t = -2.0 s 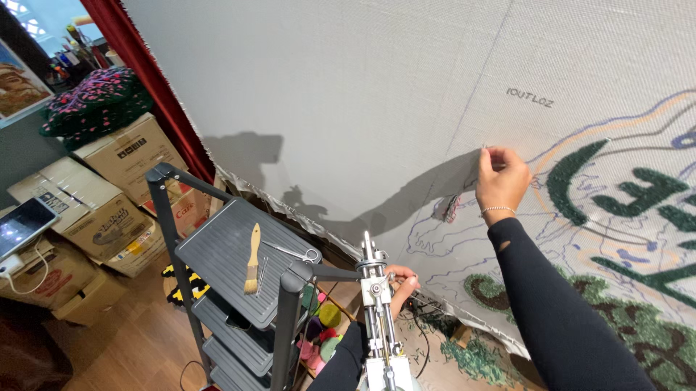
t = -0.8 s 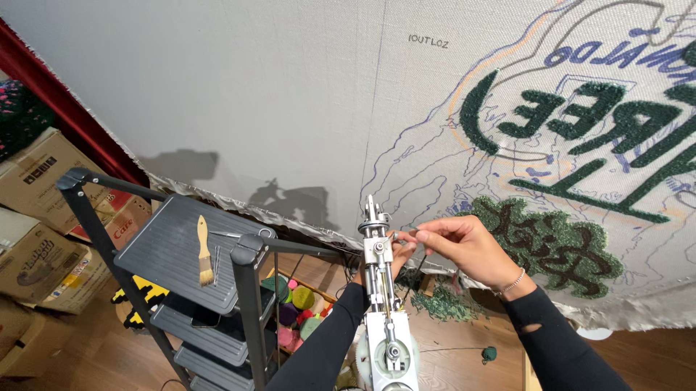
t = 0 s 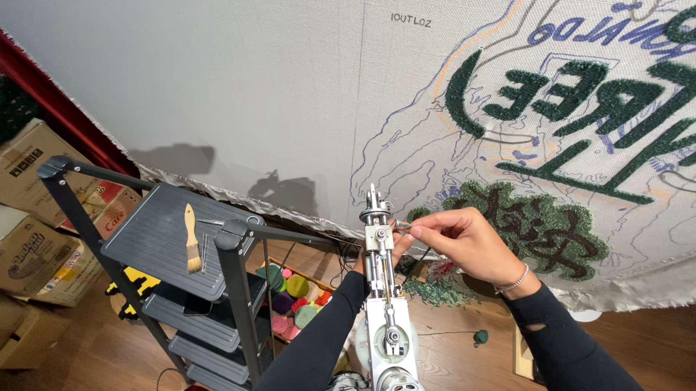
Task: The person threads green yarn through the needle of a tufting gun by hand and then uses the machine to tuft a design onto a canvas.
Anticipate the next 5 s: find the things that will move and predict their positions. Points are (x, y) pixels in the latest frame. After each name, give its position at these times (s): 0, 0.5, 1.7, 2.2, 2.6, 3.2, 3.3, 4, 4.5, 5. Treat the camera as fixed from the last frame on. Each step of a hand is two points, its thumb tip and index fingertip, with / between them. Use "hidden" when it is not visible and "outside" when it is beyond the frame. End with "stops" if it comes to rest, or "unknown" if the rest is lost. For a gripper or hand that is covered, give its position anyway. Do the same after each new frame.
silver tufting gun: (384, 295) (385, 295) (402, 288) (412, 295) (418, 298) (417, 296) (418, 296) (418, 293) (416, 292) (407, 291)
wire threader with pink tassel: (442, 267) (443, 270) (468, 271) (500, 263) hidden hidden hidden hidden hidden (423, 195)
green yarn strand: (421, 258) (422, 256) (430, 210) (463, 215) (445, 241) (451, 241) (453, 242) (449, 245) (452, 245) (453, 237)
left hand: (411, 238)/(406, 233) (413, 237)/(399, 243) (410, 220)/(422, 226) (453, 246)/(447, 241) (463, 248)/(461, 240) (451, 231)/(453, 235) (453, 231)/(453, 235) (459, 240)/(444, 240) (452, 243)/(441, 243) (440, 240)/(441, 242)
right hand: (418, 232)/(408, 230) (421, 228)/(410, 227) (442, 189)/(432, 194) (493, 196)/(490, 197) (455, 225)/(452, 224) (449, 198)/(439, 193) (446, 199)/(437, 191) (441, 195)/(432, 186) (445, 186)/(433, 174) (442, 195)/(438, 192)

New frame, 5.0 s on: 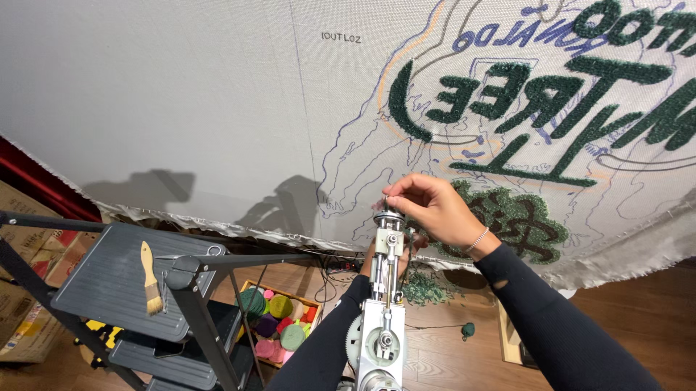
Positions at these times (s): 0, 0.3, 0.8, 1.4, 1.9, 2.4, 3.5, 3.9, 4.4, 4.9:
silver tufting gun: (384, 298) (383, 289) (392, 288) (388, 290) (393, 293) (396, 297) (392, 299) (391, 299) (399, 301) (419, 308)
wire threader with pink tassel: (377, 204) (371, 214) (368, 207) (365, 199) (367, 214) (370, 229) hidden hidden hidden hidden
green yarn strand: (411, 241) (409, 232) (406, 229) (404, 234) (410, 237) hidden (417, 253) (470, 212) (509, 231) (465, 212)
left hand: (409, 243)/(410, 244) (398, 223)/(400, 222) (405, 222)/(404, 221) (387, 219)/(407, 218) (387, 220)/(410, 223) (385, 218)/(417, 223) (400, 240)/(405, 222) (408, 236)/(405, 230) (420, 238)/(423, 233) (445, 254)/(441, 244)
right hand: (394, 202)/(392, 199) (420, 182)/(414, 176) (439, 188)/(431, 181) (423, 207)/(416, 197) (403, 180)/(399, 173) (399, 181)/(393, 171) (432, 286)/(430, 300) (540, 198)/(533, 213) (528, 205)/(528, 212) (487, 186)/(480, 188)

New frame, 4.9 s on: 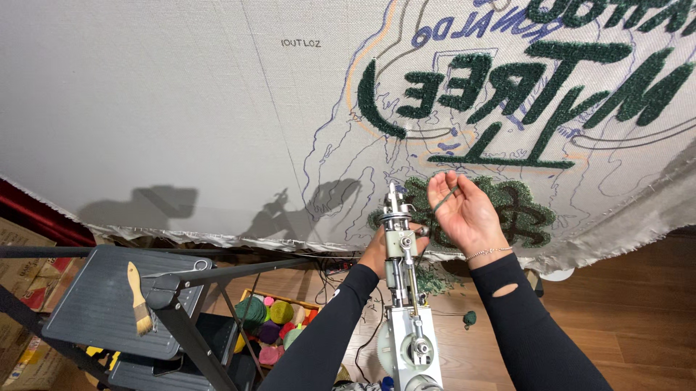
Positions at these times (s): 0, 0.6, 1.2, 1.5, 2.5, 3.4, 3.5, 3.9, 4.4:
silver tufting gun: (406, 300) (390, 297) (386, 294) (374, 292) (384, 297) (399, 296) (401, 298) (391, 297) (401, 297)
green yarn strand: (443, 201) (522, 266) (423, 254) (462, 248) (418, 235) (447, 239) (435, 241) (459, 231) (458, 252)
left hand: (426, 244)/(422, 234) (410, 235)/(410, 239) (402, 233)/(401, 237) (388, 229)/(390, 235) (405, 229)/(406, 233) (428, 231)/(432, 219) (430, 233)/(433, 221) (417, 230)/(418, 237) (428, 233)/(431, 216)
right hand: (461, 173)/(454, 176) (542, 227)/(538, 231) (432, 236)/(443, 253) (531, 258)/(544, 270) (435, 236)/(427, 246) (474, 217)/(466, 230) (451, 218)/(443, 233) (500, 234)/(495, 247) (475, 234)/(468, 244)

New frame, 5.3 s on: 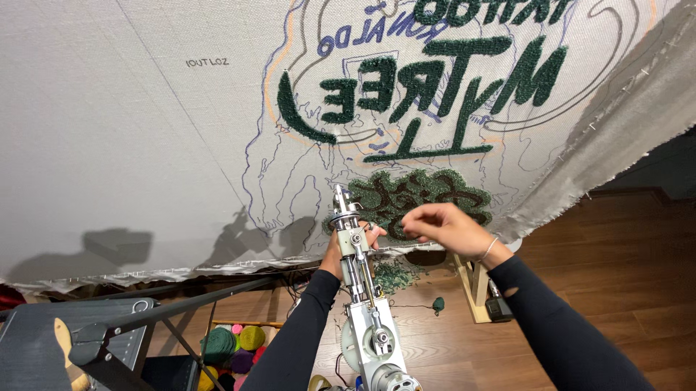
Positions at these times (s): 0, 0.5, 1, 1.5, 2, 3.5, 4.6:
green yarn strand: (394, 230) (375, 225) (375, 222) (372, 225) (381, 247) (383, 257) (362, 227)
left hand: (377, 230)/(382, 237) (376, 232)/(375, 239) (380, 232)/(376, 242) (379, 231)/(376, 242) (375, 232)/(380, 232) (377, 233)/(378, 227) (367, 233)/(368, 226)
right hand: (412, 224)/(402, 223) (384, 229)/(375, 220) (383, 224)/(378, 221) (383, 223)/(380, 218) (390, 218)/(384, 209) (387, 226)/(377, 218) (375, 235)/(369, 214)

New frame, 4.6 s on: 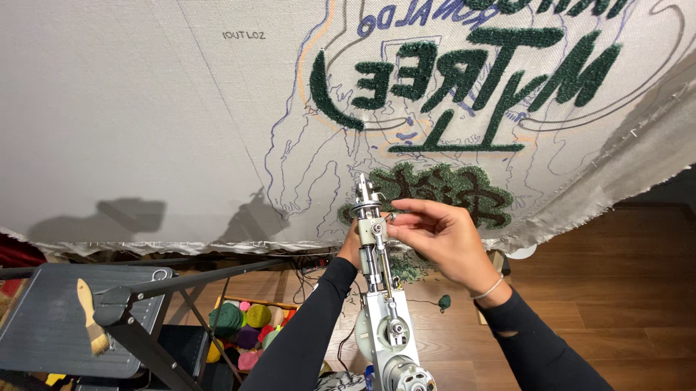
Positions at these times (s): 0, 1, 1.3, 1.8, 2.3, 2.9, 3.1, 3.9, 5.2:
silver tufting gun: (382, 288) (316, 302) (322, 312) (338, 319) (352, 317) (367, 326) (375, 335) (399, 309) (411, 300)
wire threader with pink tassel: hidden (371, 236) (355, 243) (381, 225) hidden hidden hidden hidden hidden
green yarn strand: (393, 218) (413, 267) (413, 267) (445, 272) (458, 268) (555, 267) (549, 253) (615, 254) outside
left hand: (384, 225)/(385, 218) (364, 243)/(351, 258) (373, 256)/(355, 272) (391, 254)/(373, 275) (407, 258)/(388, 276) (424, 271)/(429, 258) (426, 292)/(433, 300) (447, 271)/(446, 280) (439, 243)/(431, 252)
right hand: (399, 228)/(394, 205) (454, 256)/(447, 256) (448, 270)/(445, 272) (408, 319)/(408, 308) (426, 297)/(426, 295) (443, 275)/(430, 272) (454, 281)/(445, 280) (460, 286)/(446, 286) (471, 257)/(465, 259)

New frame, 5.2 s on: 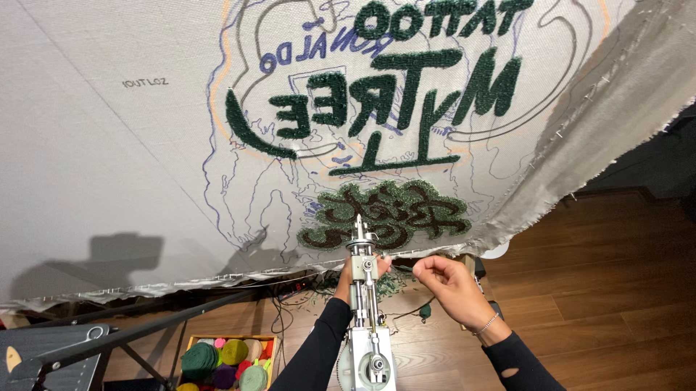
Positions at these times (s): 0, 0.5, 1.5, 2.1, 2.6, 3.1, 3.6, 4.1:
green yarn strand: (405, 268) (379, 261) (366, 249) (346, 252) (366, 238) (367, 262) (344, 268) (344, 270)
left hand: (389, 259)/(383, 269) (378, 258)/(373, 265) (375, 254)/(379, 260) (352, 249)/(366, 254) (361, 245)/(376, 248) (354, 240)/(370, 246) (357, 248)/(367, 251) (356, 250)/(370, 250)
right hand: (417, 270)/(413, 273) (399, 264)/(393, 262) (386, 256)/(382, 241) (364, 255)/(367, 242) (391, 209)/(387, 208) (375, 238)/(375, 231) (344, 223)/(346, 222) (346, 226)/(346, 224)

